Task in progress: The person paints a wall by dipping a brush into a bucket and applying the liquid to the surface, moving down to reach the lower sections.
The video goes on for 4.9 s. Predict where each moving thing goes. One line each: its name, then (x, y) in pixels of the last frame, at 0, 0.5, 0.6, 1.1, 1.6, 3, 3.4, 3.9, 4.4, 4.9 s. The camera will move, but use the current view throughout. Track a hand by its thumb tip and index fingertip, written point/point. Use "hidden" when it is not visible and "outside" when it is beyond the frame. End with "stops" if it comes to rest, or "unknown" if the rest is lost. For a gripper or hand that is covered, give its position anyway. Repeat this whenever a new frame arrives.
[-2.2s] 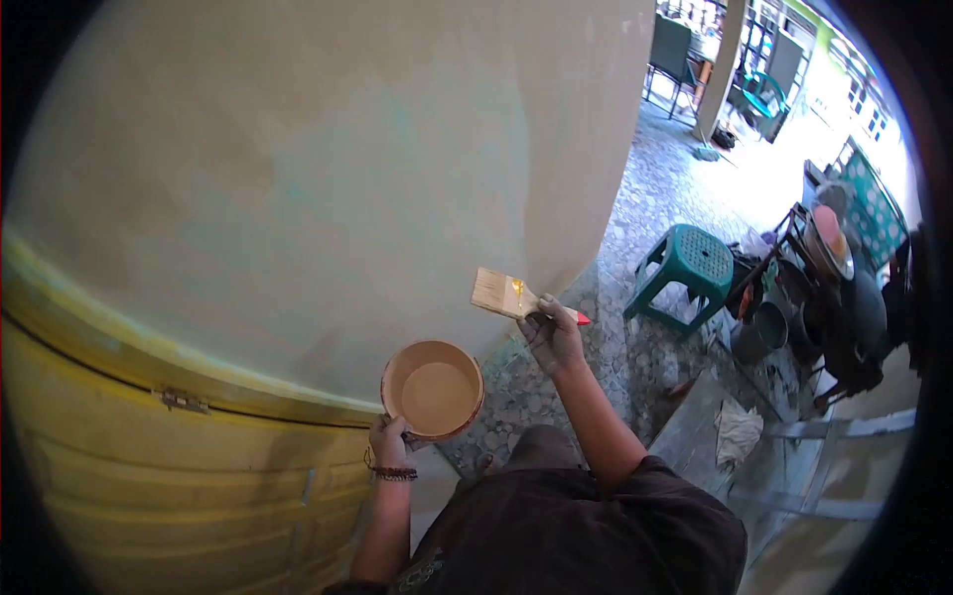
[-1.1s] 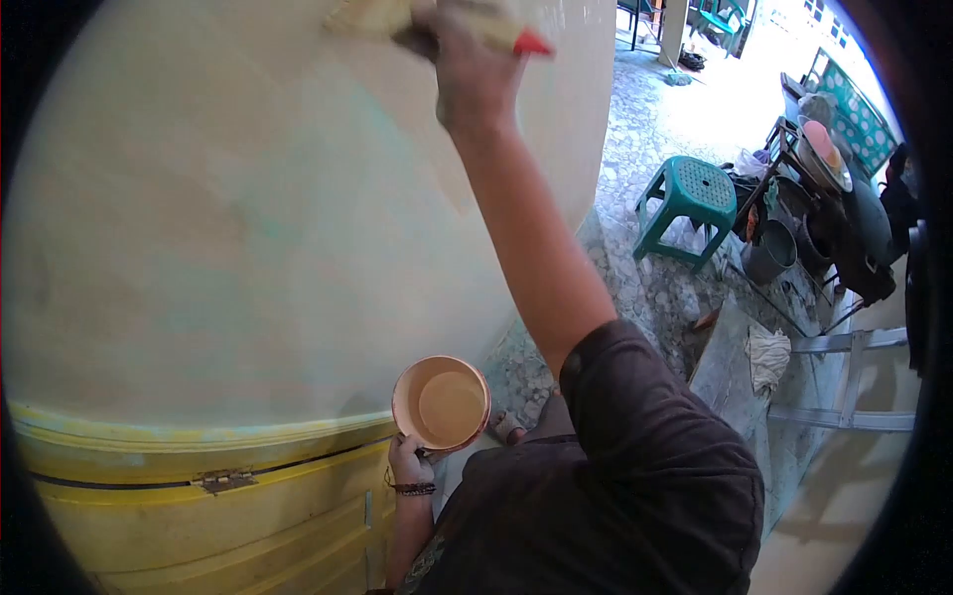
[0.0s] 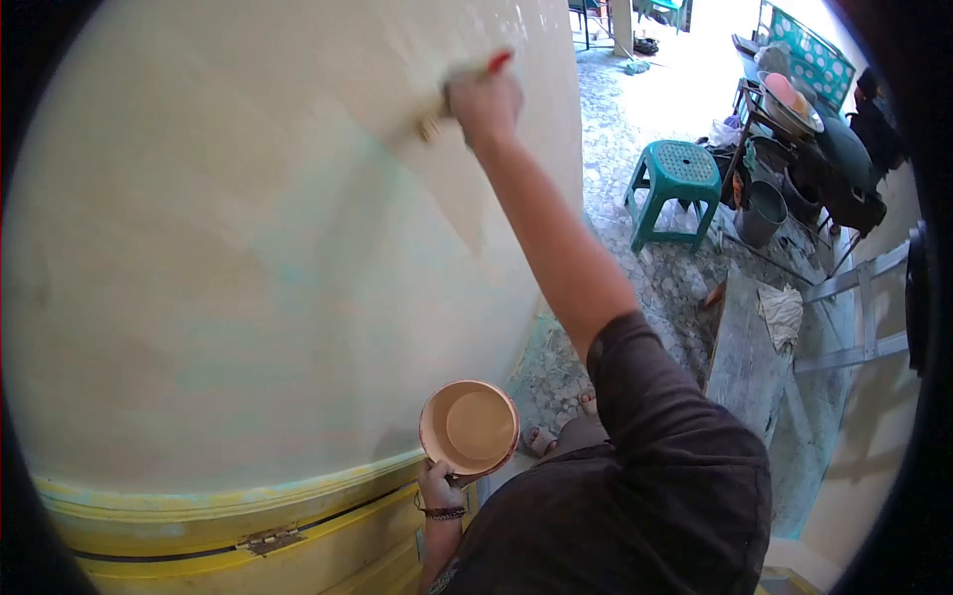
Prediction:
wide paintbrush with red-tipped handle: (459, 95) (510, 189) (472, 124) (521, 165) (507, 150) (496, 75) (540, 170) (516, 155) (541, 150) (516, 233)
small plastic bucket of beige paint: (469, 428) (474, 423) (477, 418) (495, 409) (513, 391) (506, 404) (511, 397) (509, 399) (521, 409) (521, 417)
left hand: (445, 466)/(440, 461) (457, 461)/(453, 446) (460, 458)/(455, 442) (484, 446)/(476, 438) (504, 433)/(491, 417) (497, 446)/(484, 428) (500, 444)/(492, 431) (502, 441)/(492, 431) (510, 448)/(502, 439) (511, 462)/(502, 455)
right hand: (459, 86)/(471, 82) (512, 178)/(520, 176) (466, 105)/(486, 106) (515, 150)/(521, 149) (503, 146)/(509, 145) (493, 68)/(498, 69) (527, 151)/(529, 151) (518, 145)/(520, 144) (531, 134)/(532, 133) (509, 224)/(515, 224)

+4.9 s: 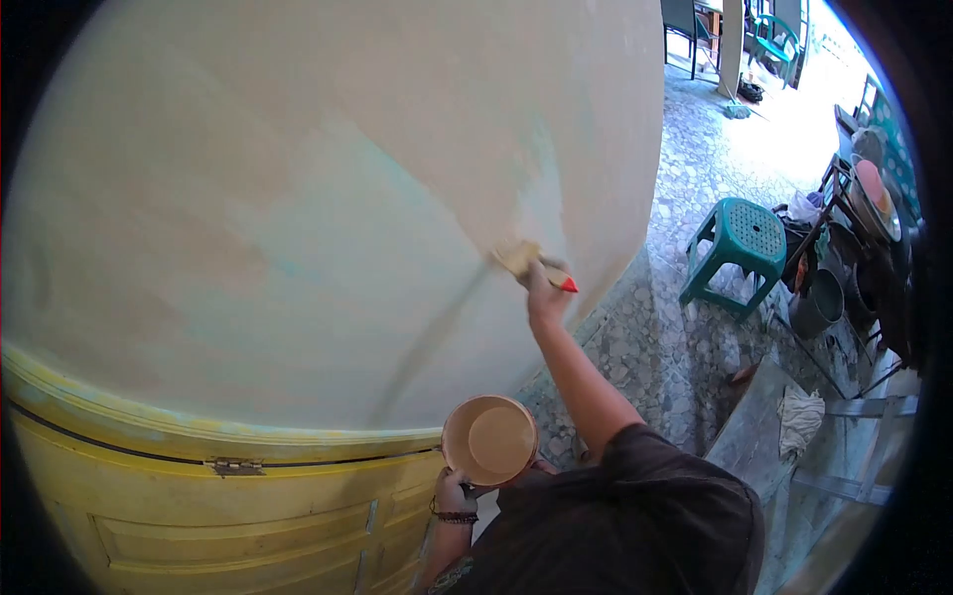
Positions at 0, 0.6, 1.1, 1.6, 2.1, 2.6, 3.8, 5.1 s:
wide paintbrush with red-tipped handle: (535, 268) (551, 280) (536, 142) (557, 104) (574, 158) (592, 227) (440, 405) (422, 452)
small plastic bucket of beige paint: (490, 440) (480, 444) (494, 440) (499, 433) (500, 437) (497, 427) (428, 419) (410, 443)
left hand: (464, 477)/(460, 468) (456, 477)/(454, 463) (466, 472)/(465, 461) (476, 463)/(475, 453) (471, 466)/(470, 457) (469, 452)/(468, 445) (414, 441)/(408, 444) (393, 460)/(384, 464)
right hand: (530, 258)/(537, 258) (543, 267)/(549, 265) (541, 145)/(544, 140) (558, 104)/(562, 98) (577, 159)/(582, 157) (589, 219)/(593, 219) (439, 410)/(445, 404) (427, 455)/(421, 449)

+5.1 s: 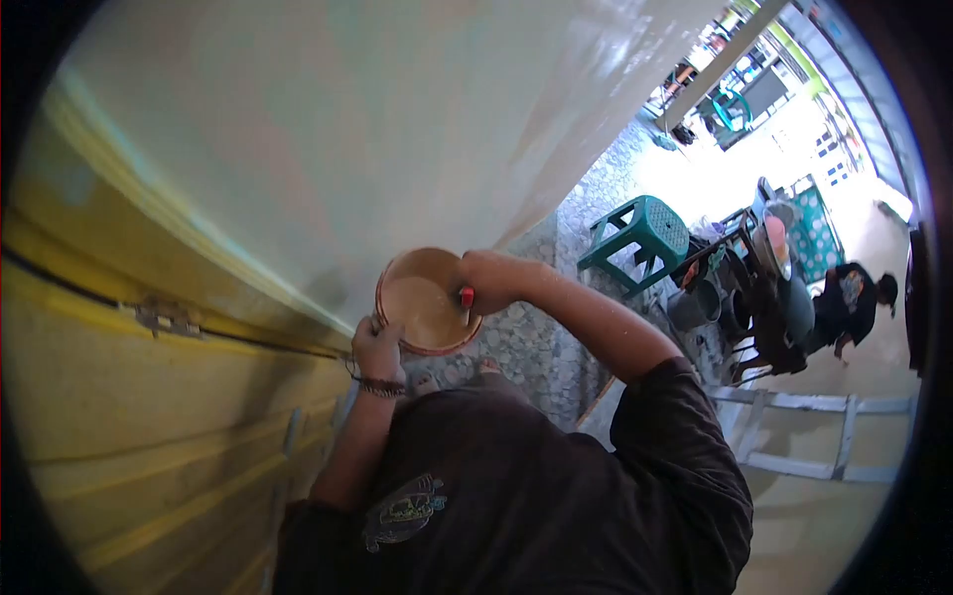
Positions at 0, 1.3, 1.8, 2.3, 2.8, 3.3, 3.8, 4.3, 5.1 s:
wide paintbrush with red-tipped handle: (466, 302) (499, 192) (541, 115) (506, 202) (565, 83) (635, 15) (640, 31) (574, 82) (539, 143)
small plastic bucket of beige paint: (429, 300) (389, 340) (382, 352) (386, 354) (385, 349) (398, 336) (404, 335) (433, 321) (450, 312)
left hand: (398, 324)/(385, 331) (355, 373)/(349, 370) (348, 387)/(342, 380) (355, 390)/(354, 371) (354, 387)/(350, 371) (363, 376)/(357, 366) (367, 371)/(360, 365) (397, 356)/(390, 354) (426, 347)/(418, 346)
right hand: (475, 305)/(464, 299) (500, 185)/(499, 188) (549, 108)/(548, 112) (511, 192)/(511, 194) (577, 85)/(575, 84) (647, 16)/(643, 15) (647, 20)/(638, 24) (581, 80)/(580, 85) (538, 143)/(539, 147)

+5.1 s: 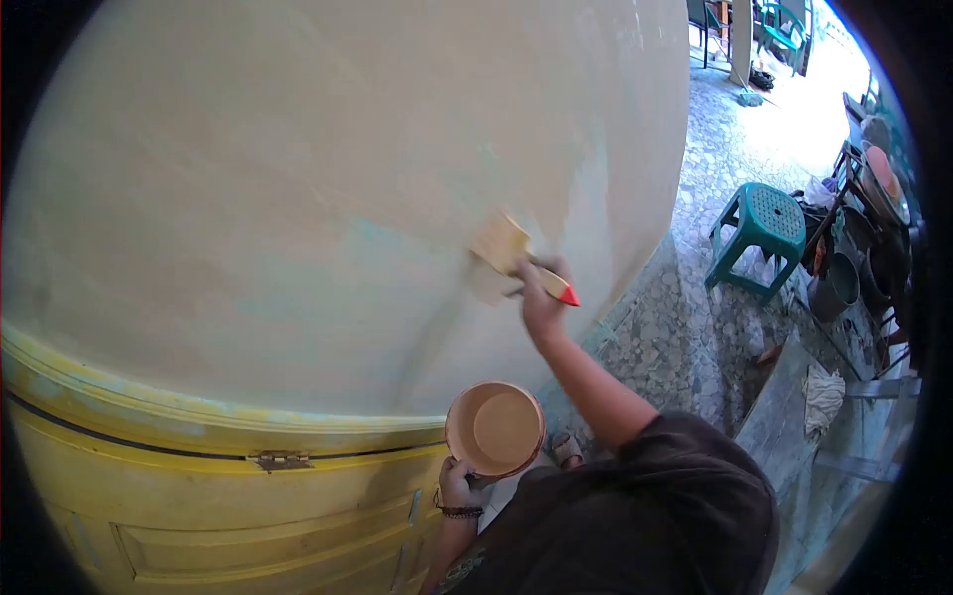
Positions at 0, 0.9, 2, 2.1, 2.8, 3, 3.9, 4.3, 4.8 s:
wide paintbrush with red-tipped handle: (524, 260) (400, 188) (581, 235) (556, 208) (510, 144) (564, 239) (507, 214) (531, 233) (549, 239)
small plastic bucket of beige paint: (494, 430) (509, 415) (511, 419) (514, 417) (521, 409) (518, 415) (497, 429) (491, 425) (478, 437)
left hand: (470, 463)/(464, 462) (484, 449)/(476, 451) (486, 451)/(481, 449) (489, 450)/(483, 448) (495, 445)/(489, 442) (492, 446)/(486, 445) (464, 460)/(463, 453) (458, 451)/(451, 448) (446, 462)/(442, 458)
right hand: (522, 262)/(528, 263) (402, 200)/(418, 191) (567, 220)/(571, 218) (541, 198)/(547, 199) (523, 152)/(526, 148) (562, 233)/(569, 231) (516, 227)/(521, 220) (529, 239)/(537, 231) (545, 228)/(558, 228)

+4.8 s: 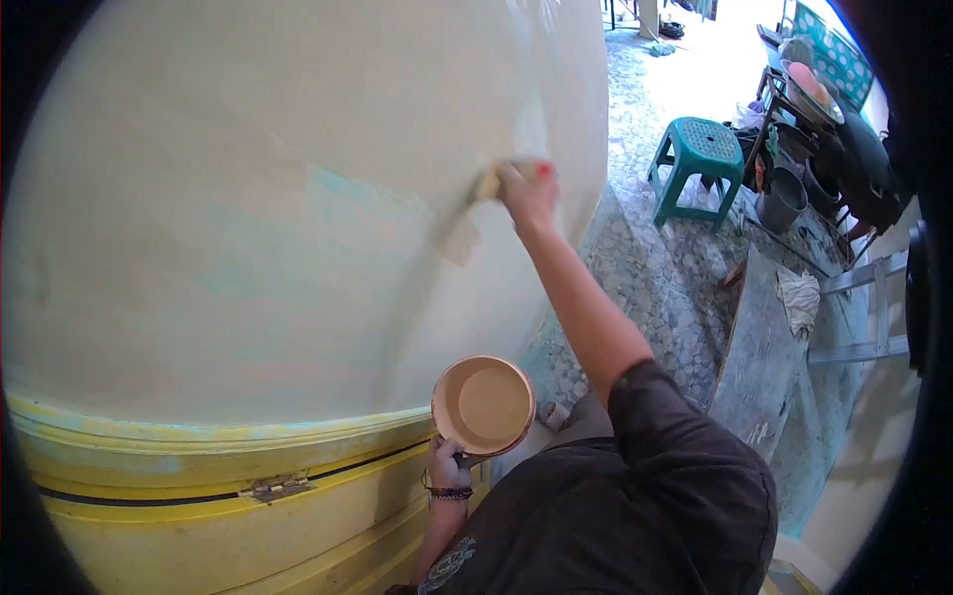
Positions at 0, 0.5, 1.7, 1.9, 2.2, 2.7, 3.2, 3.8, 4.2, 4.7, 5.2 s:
wide paintbrush with red-tipped handle: (506, 178) (551, 213) (501, 355) (493, 357) (474, 372) (463, 399) (494, 387) (470, 375) (468, 371) (459, 390) (491, 393)
small plastic bucket of beige paint: (482, 406) (477, 405) (500, 377) (483, 399) (471, 415) (466, 416) (468, 419) (474, 411) (470, 412) (470, 413) (477, 397)
left hand: (457, 442)/(450, 439) (458, 443)/(452, 434) (487, 406)/(478, 411) (475, 419)/(465, 428) (462, 436)/(461, 438) (461, 431)/(452, 443) (463, 434)/(453, 447) (468, 432)/(461, 438) (467, 429)/(459, 440) (464, 429)/(457, 440) (458, 426)/(452, 425)
right hand: (501, 168)/(512, 167) (541, 196)/(545, 194) (502, 366)/(503, 354) (492, 369)/(493, 354) (476, 382)/(475, 371) (471, 396)/(465, 397) (505, 378)/(498, 388) (476, 386)/(468, 373) (473, 383)/(468, 370) (472, 394)/(466, 390) (505, 396)/(494, 389)

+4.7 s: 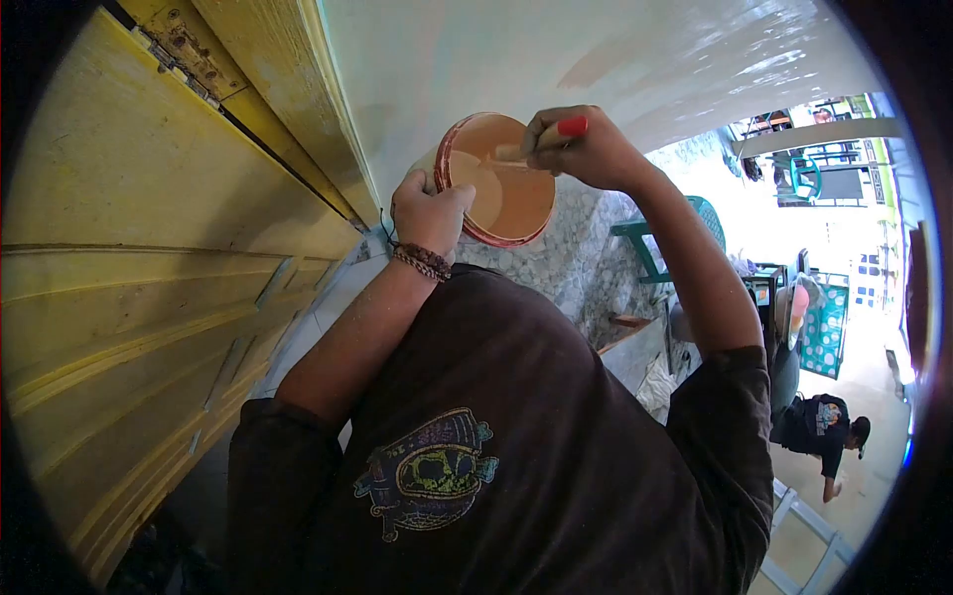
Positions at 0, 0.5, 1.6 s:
wide paintbrush with red-tipped handle: (533, 144) (546, 179) (619, 135)
small plastic bucket of beige paint: (490, 180) (496, 174) (474, 221)
left hand: (460, 191)/(443, 196) (452, 183)/(442, 178) (434, 234)/(427, 226)
right hand: (542, 160)/(540, 151) (556, 194)/(552, 179) (624, 129)/(622, 130)

